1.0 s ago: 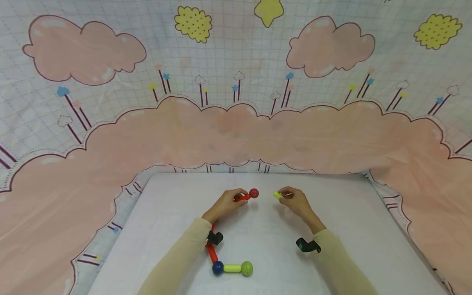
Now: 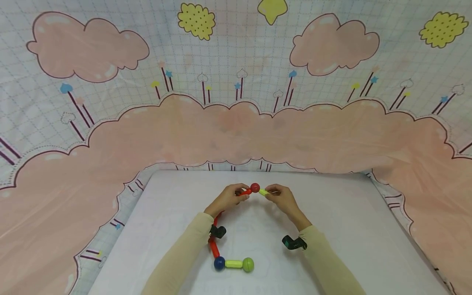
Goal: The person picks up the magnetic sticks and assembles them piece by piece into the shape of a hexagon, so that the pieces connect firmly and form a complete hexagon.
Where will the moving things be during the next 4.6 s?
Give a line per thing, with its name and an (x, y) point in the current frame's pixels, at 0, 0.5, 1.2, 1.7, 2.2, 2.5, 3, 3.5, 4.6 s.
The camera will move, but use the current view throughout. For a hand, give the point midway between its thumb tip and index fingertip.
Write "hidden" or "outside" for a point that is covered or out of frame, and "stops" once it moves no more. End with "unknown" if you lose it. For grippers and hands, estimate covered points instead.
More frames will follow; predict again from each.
chain of magnetic sticks and balls: (214, 229) (213, 227) (212, 226) (212, 225) (211, 232) (217, 239) (221, 241) (225, 244) (250, 246)
yellow-green magnetic stick: (265, 193) (260, 185) (255, 181) (254, 180) (249, 184) (245, 192) (242, 191) (238, 193) (242, 196)
left hand: (245, 194) (241, 189) (238, 185) (236, 185) (232, 190) (230, 196) (226, 200) (222, 206) (231, 202)
right hand: (260, 192) (263, 199) (245, 249) (242, 259) (253, 248) (263, 239) (272, 225) (271, 215) (273, 202)

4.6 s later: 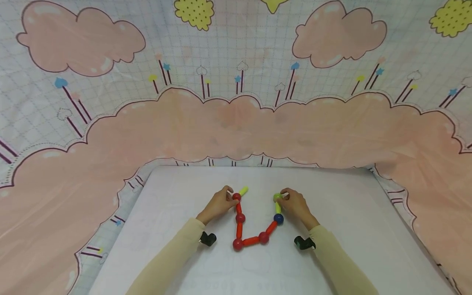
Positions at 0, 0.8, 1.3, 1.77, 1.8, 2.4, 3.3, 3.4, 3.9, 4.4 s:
chain of magnetic sticks and balls: (251, 241) (255, 238) (259, 236) (259, 236) (259, 236) (259, 236) (259, 235) (260, 234) (264, 232) (267, 225)
left hand: (232, 198) (239, 196) (242, 194) (243, 194) (243, 194) (239, 201) (240, 217) (239, 216) (237, 218) (233, 217)
right hand: (274, 197) (264, 196) (260, 193) (260, 193) (260, 193) (267, 200) (263, 230) (264, 229) (267, 226) (272, 222)

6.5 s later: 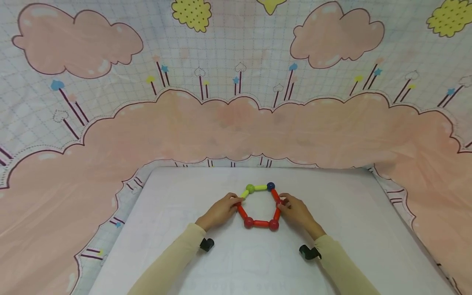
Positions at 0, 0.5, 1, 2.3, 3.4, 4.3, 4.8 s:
left hand: (236, 204) (234, 203) (234, 199) (238, 202) (243, 187) stops
right hand: (274, 202) (274, 201) (274, 202) (273, 201) (272, 191) (264, 188) (265, 193)

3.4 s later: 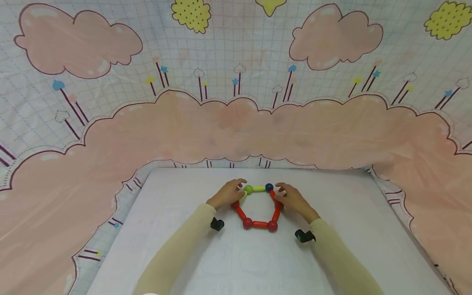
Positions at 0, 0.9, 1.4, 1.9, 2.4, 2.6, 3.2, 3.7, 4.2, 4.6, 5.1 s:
left hand: (242, 188) (247, 189) (245, 188) (236, 189) (239, 221) (240, 222) (237, 217) (249, 202) (237, 204) (236, 203) (230, 202)
right hand: (270, 191) (262, 189) (264, 194) (265, 193) (271, 205) (269, 205) (264, 203) (267, 201) (264, 203) (262, 202) (267, 201)

